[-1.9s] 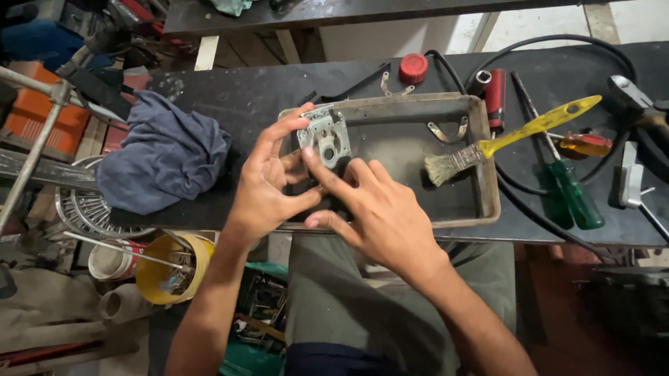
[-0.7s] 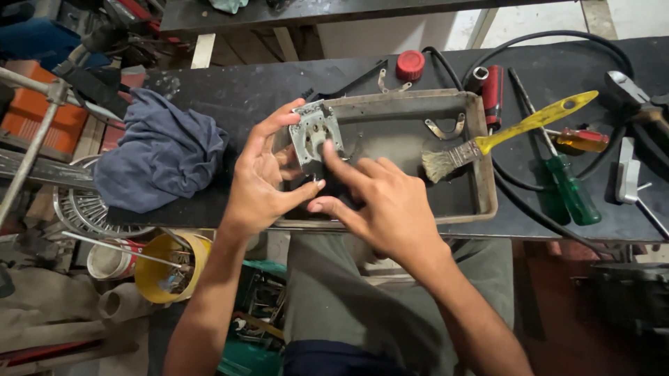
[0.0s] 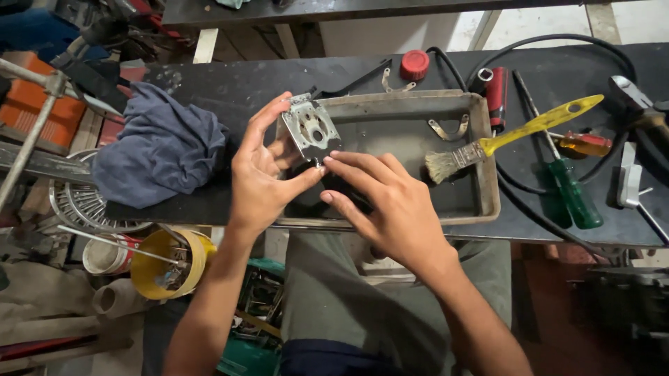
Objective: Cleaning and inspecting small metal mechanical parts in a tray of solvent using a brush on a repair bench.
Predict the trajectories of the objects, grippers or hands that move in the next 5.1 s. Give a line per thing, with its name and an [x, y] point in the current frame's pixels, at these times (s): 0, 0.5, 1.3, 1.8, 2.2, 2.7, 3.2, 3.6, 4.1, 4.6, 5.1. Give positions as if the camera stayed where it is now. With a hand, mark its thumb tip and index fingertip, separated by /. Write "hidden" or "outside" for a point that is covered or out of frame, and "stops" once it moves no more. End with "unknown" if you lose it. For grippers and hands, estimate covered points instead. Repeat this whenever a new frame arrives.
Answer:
square metal valve plate with holes: [311, 129] [312, 129] [310, 131] [315, 134] [333, 148] [326, 144] [327, 147] [320, 144] [325, 140] [314, 146] [326, 143]
left hand: [324, 171]/[288, 107] [328, 169]/[291, 108] [326, 171]/[289, 110] [324, 171]/[298, 111] [332, 181]/[320, 119] [332, 178]/[314, 115] [336, 181]/[313, 115] [331, 180]/[308, 116] [330, 180]/[319, 113] [327, 171]/[322, 157] [326, 178]/[313, 116]
right hand: [325, 198]/[327, 160] [321, 199]/[331, 153] [318, 205]/[330, 153] [320, 211]/[332, 161] [338, 184]/[352, 143] [325, 194]/[345, 142] [394, 152]/[429, 115] [328, 188]/[330, 166] [341, 190]/[340, 166] [341, 192]/[333, 165] [340, 189]/[340, 165]

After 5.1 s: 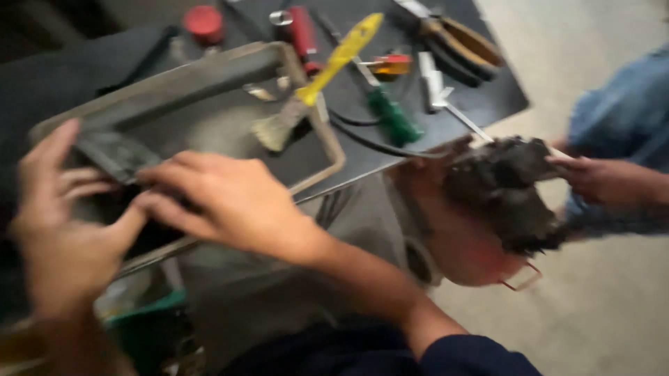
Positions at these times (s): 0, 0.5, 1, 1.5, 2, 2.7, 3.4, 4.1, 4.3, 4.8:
right hand: [143, 208]/[138, 177] [134, 209]/[122, 169] [137, 212]/[131, 175] [130, 220]/[122, 166] [127, 231]/[107, 160] [130, 229]/[112, 157] [129, 228]/[117, 157] [130, 234]/[113, 159] [130, 225]/[125, 162] [129, 239]/[106, 163]

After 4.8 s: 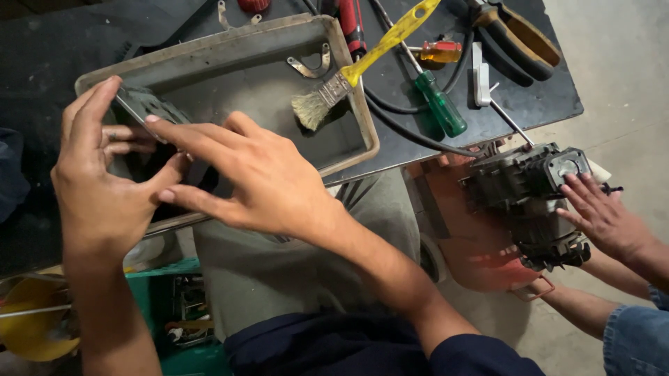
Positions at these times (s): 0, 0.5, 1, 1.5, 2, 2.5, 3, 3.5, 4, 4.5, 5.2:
right hand: [169, 198]/[155, 119] [171, 190]/[175, 133] [174, 179]/[195, 145] [173, 177]/[210, 161] stops

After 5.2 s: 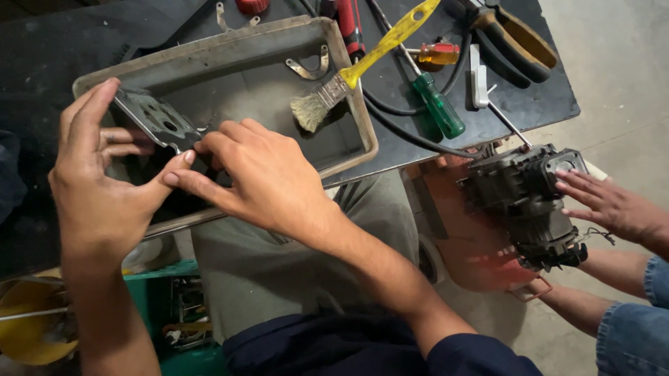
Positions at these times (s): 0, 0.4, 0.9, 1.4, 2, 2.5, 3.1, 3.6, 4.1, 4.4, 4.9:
right hand: [173, 180]/[212, 162] [172, 180]/[212, 161] [172, 179]/[213, 163] [173, 181]/[215, 163] [172, 179]/[213, 164] [172, 180]/[214, 164] [167, 192]/[178, 138] [168, 181]/[193, 142] [165, 198]/[175, 137] [163, 185]/[183, 145] [156, 192]/[151, 146]

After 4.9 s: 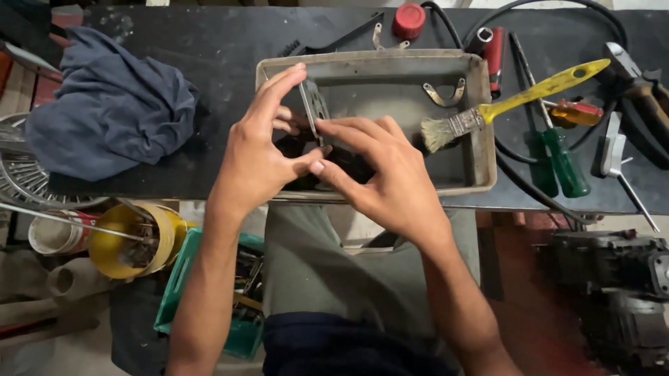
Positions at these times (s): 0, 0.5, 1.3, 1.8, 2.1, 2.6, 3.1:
square metal valve plate with holes: [313, 109] [314, 108] [327, 112] [325, 111] [327, 111] [332, 110] [332, 110]
left hand: [320, 149]/[304, 74] [322, 151]/[306, 74] [322, 157]/[332, 84] stops
right hand: [313, 166]/[316, 127] [315, 166]/[317, 126] [330, 152]/[335, 141] [325, 152]/[340, 148] [333, 147]/[337, 138] stops

